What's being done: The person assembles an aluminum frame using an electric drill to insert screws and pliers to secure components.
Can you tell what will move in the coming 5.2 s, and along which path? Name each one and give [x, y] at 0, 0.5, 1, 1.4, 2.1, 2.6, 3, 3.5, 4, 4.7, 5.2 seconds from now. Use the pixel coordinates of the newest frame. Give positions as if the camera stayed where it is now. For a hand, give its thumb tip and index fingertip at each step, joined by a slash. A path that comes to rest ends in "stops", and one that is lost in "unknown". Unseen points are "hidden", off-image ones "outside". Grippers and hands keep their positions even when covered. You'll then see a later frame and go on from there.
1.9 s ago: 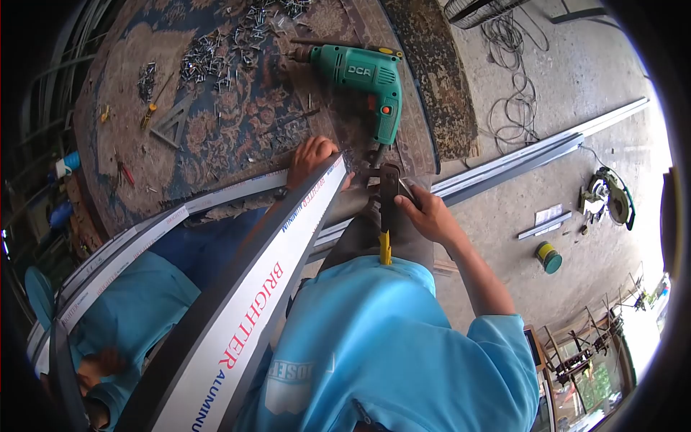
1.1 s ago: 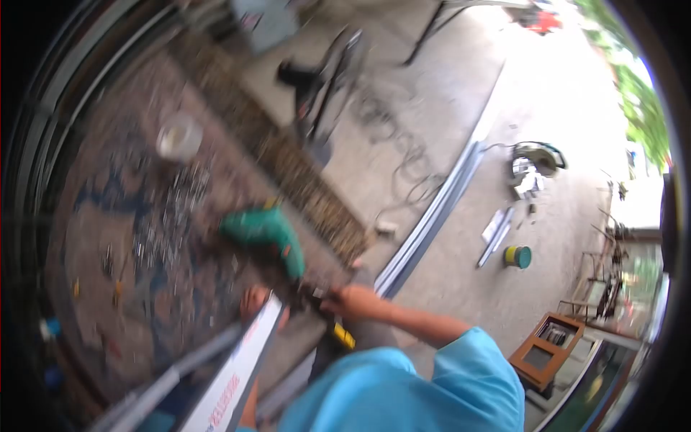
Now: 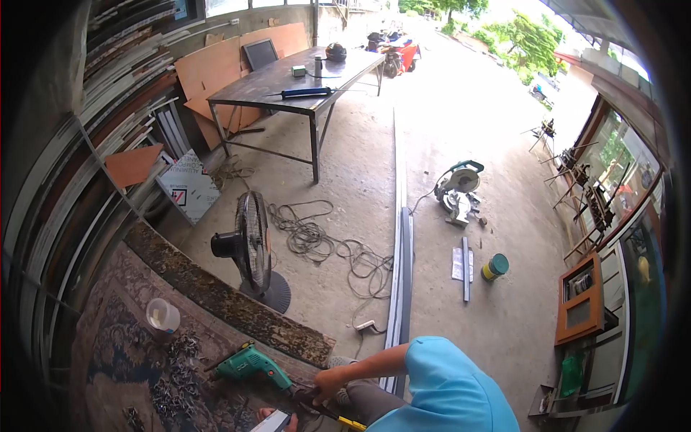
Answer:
aluminum frame: [273, 423] [269, 426] [267, 427] outside outside outside outside outside outside outside outside
right hand: [313, 405]/[326, 395] [311, 410]/[329, 405] [304, 409]/[324, 403] [305, 403]/[323, 397] [314, 400]/[329, 395] [312, 401]/[322, 393] [309, 401]/[325, 397] [311, 404]/[328, 401] [329, 388]/[346, 395] [322, 392]/[332, 407] [310, 404]/[328, 406]

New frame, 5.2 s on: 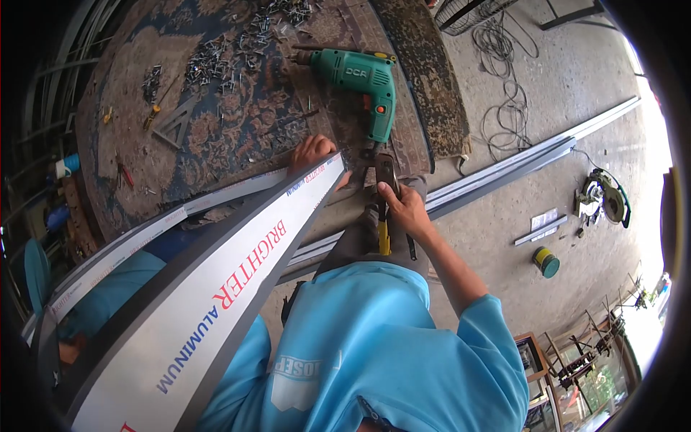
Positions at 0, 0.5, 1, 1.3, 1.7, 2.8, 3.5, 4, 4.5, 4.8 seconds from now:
hand riveter with yellow handle: [387, 194] [387, 190] [376, 198] [379, 208] [374, 201] [368, 199] [378, 215] [376, 199] [375, 210] [376, 199]
aluminum frame: [227, 281] [225, 281] [198, 260] [288, 174] [290, 165] [287, 162] [279, 160] [277, 162] stops
left hand: [343, 170]/[333, 158] [343, 169]/[332, 155] [345, 172]/[335, 152] [346, 175]/[334, 157] [349, 179]/[333, 159] [351, 181]/[335, 162] [345, 175]/[330, 157] stops
right hand: [382, 184]/[389, 202] [381, 187]/[395, 199] [376, 187]/[387, 200] [383, 183]/[372, 206] [354, 225]/[357, 236] [348, 230]/[348, 237] [367, 241]/[359, 251] [401, 220]/[398, 189] [356, 237]/[364, 253] [390, 230]/[398, 209]

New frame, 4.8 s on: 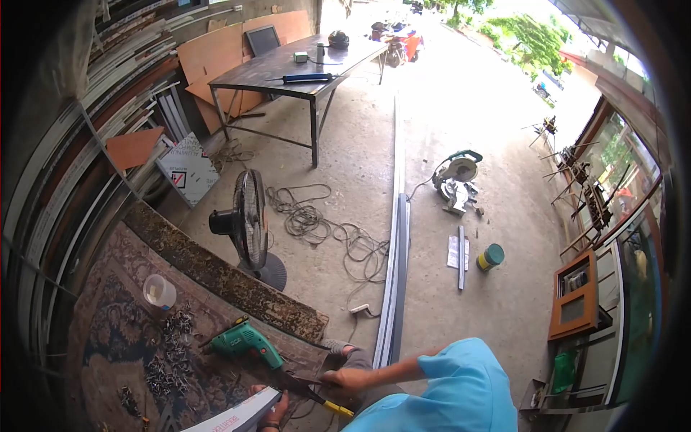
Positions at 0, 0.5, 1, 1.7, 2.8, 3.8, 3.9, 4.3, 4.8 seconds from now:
hand riveter with yellow handle: [308, 390] [309, 396] [337, 357] [403, 326] [234, 306] [198, 332] [196, 338] hidden hidden
aluminum frame: [240, 414] [240, 414] [229, 417] [151, 406] outside outside outside hidden hidden
left hand: [285, 394]/[266, 391] [286, 393]/[267, 391] [287, 394]/[267, 391] [286, 392]/[257, 384] [290, 392]/[269, 389] [283, 397]/[257, 401] [278, 393]/[253, 398] [264, 394]/[245, 395] [273, 408]/[255, 408]
right hand: [333, 396]/[326, 383] [316, 413]/[328, 421] [353, 374]/[359, 363] [428, 324]/[428, 320] [257, 299]/[270, 295] [209, 327]/[210, 314] [195, 335]/[187, 314] outside outside

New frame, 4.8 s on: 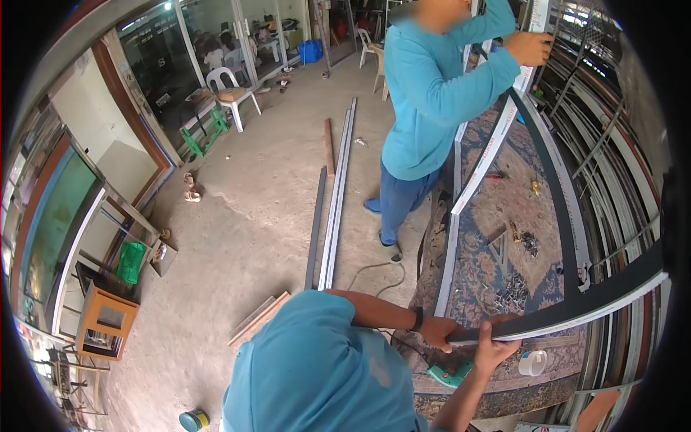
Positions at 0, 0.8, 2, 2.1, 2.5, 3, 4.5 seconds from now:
aluminum frame: [545, 200] [382, 122] [418, 130] stops
left hand: [446, 353]/[459, 345] [404, 320]/[415, 306] [522, 299]/[544, 275] [531, 302]/[556, 281] [549, 323]/[581, 304] [563, 379]/[587, 373] [457, 353]/[463, 348]
right hand: [485, 322]/[500, 322] [414, 299]/[446, 261] unknown

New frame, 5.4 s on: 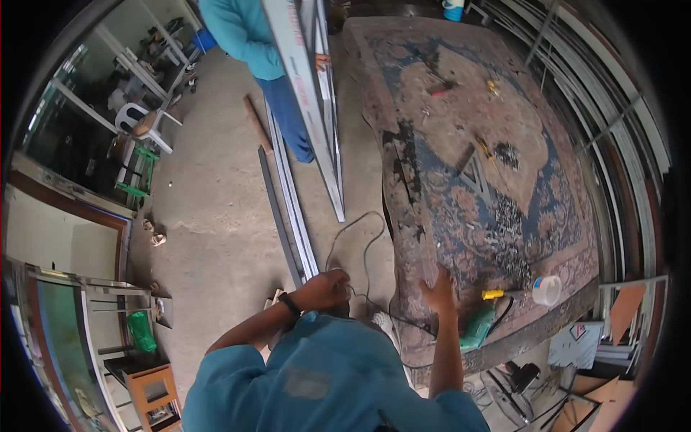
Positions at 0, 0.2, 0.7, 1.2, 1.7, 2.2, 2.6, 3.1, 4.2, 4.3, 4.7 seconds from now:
left hand: [347, 298]/[347, 283] [331, 271]/[331, 258] [286, 249]/[282, 240] [284, 234]/[282, 223] [302, 244]/[301, 234] [293, 243]/[289, 237] [269, 293]/[266, 300] [276, 163]/[276, 163] [342, 105]/[345, 105] [344, 106]/[348, 105] [371, 121]/[377, 123]
right hand: [419, 281]/[439, 263] [407, 273]/[435, 246] [400, 270]/[434, 252] [423, 177]/[447, 159] [396, 247]/[428, 219] [398, 250]/[431, 218] [398, 247]/[430, 218] [397, 240]/[431, 219] [309, 178]/[305, 181] [307, 179]/[303, 182] [289, 179]/[293, 189]

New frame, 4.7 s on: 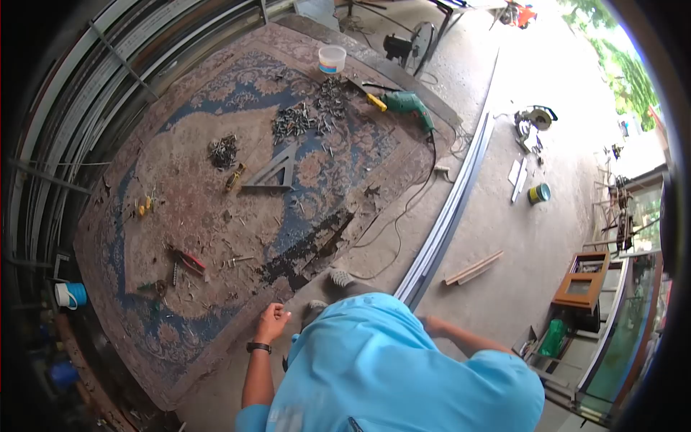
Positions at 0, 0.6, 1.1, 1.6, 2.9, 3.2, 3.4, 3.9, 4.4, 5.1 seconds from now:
small dark case: hidden hidden hidden outside [115, 429] [96, 420] [91, 413] [79, 400] stops
left hand: [291, 312]/[284, 307] [295, 332]/[285, 326] [258, 398]/[247, 384] outside/[197, 430] outside/[116, 426] [97, 420]/[97, 417] [90, 414]/[90, 412] [78, 401]/[81, 401] stops
right hand: [410, 333]/[409, 326] [430, 296]/[431, 296] [335, 327]/[338, 326] outside [113, 428]/[113, 425] [92, 416]/[90, 414] [79, 409]/[77, 406] unknown

